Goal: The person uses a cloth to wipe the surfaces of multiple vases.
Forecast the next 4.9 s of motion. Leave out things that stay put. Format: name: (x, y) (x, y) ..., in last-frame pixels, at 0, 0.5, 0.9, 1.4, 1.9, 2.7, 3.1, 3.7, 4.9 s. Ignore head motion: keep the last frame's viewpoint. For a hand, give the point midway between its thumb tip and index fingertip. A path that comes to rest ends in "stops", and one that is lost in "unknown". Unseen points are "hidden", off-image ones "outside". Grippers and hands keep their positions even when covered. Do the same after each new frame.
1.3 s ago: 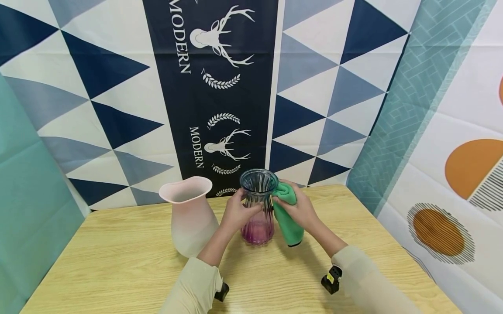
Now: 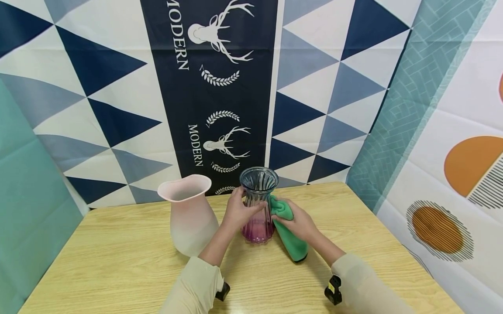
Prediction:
green cleaning cloth: (289, 229) (291, 234) (290, 222) (287, 213) (287, 217) (292, 231) (294, 235) (288, 213) (289, 223)
right hand: (282, 207) (283, 211) (287, 198) (284, 186) (281, 194) (282, 210) (282, 214) (286, 188) (281, 200)

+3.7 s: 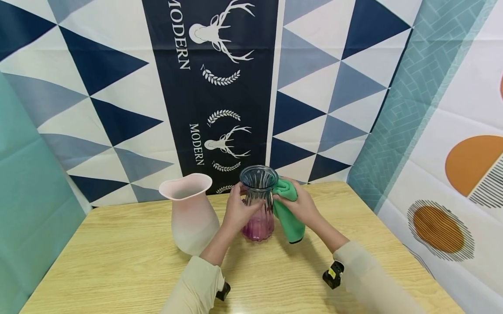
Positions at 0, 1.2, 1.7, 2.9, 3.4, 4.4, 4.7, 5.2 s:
green cleaning cloth: (288, 212) (288, 222) (291, 229) (291, 215) (287, 211) (291, 225) (293, 230) (294, 232)
right hand: (286, 187) (281, 199) (282, 207) (289, 190) (284, 185) (282, 204) (282, 209) (283, 211)

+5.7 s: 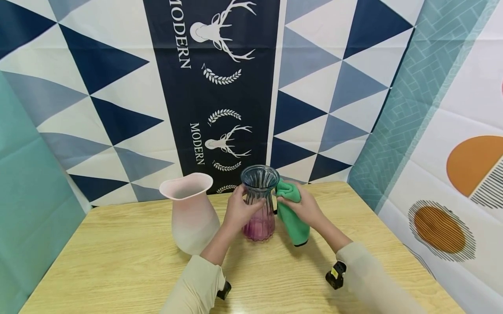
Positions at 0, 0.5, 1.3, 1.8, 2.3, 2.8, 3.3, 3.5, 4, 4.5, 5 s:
green cleaning cloth: (292, 215) (289, 211) (292, 222) (295, 230) (297, 234) (295, 225) (292, 206) (290, 204) (290, 211) (291, 219) (294, 228)
right hand: (289, 190) (284, 185) (283, 200) (284, 212) (285, 215) (286, 203) (291, 181) (290, 179) (285, 186) (283, 196) (284, 207)

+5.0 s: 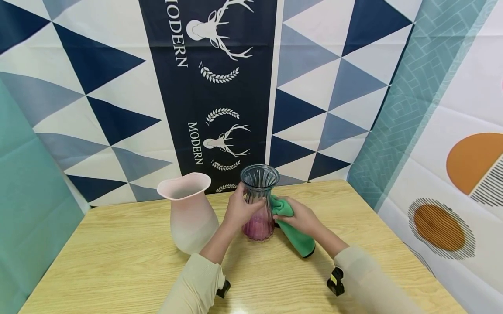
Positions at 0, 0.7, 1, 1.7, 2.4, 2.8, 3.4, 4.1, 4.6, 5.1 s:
green cleaning cloth: (293, 228) (296, 233) (294, 226) (291, 204) (288, 209) (288, 213) (291, 222) (296, 230) (297, 230) (291, 212)
right hand: (283, 206) (285, 211) (288, 205) (292, 183) (285, 187) (285, 194) (284, 203) (286, 214) (287, 212) (289, 189)

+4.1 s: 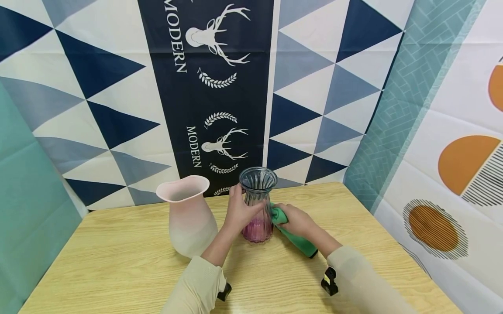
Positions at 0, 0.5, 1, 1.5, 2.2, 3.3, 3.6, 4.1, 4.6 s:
green cleaning cloth: (293, 232) (294, 232) (288, 213) (285, 205) (286, 215) (293, 230) (294, 231) (288, 212) (285, 203)
right hand: (284, 216) (285, 214) (286, 191) (285, 185) (282, 195) (285, 213) (285, 213) (288, 190) (287, 182)

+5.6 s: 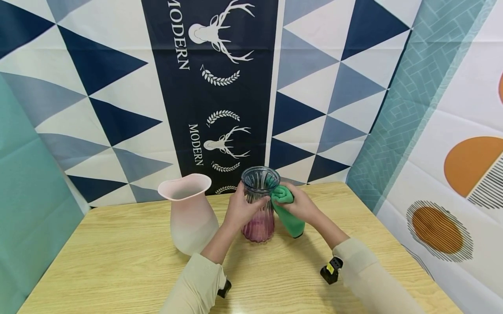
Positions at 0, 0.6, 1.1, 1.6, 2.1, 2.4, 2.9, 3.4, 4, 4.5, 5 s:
green cleaning cloth: (287, 211) (290, 221) (292, 226) (294, 228) (290, 208) (289, 204) (288, 210) (290, 217) (293, 224) (293, 212) (308, 209)
right hand: (285, 193) (284, 204) (284, 210) (286, 211) (291, 188) (290, 185) (286, 189) (286, 198) (287, 206) (292, 204) (295, 207)

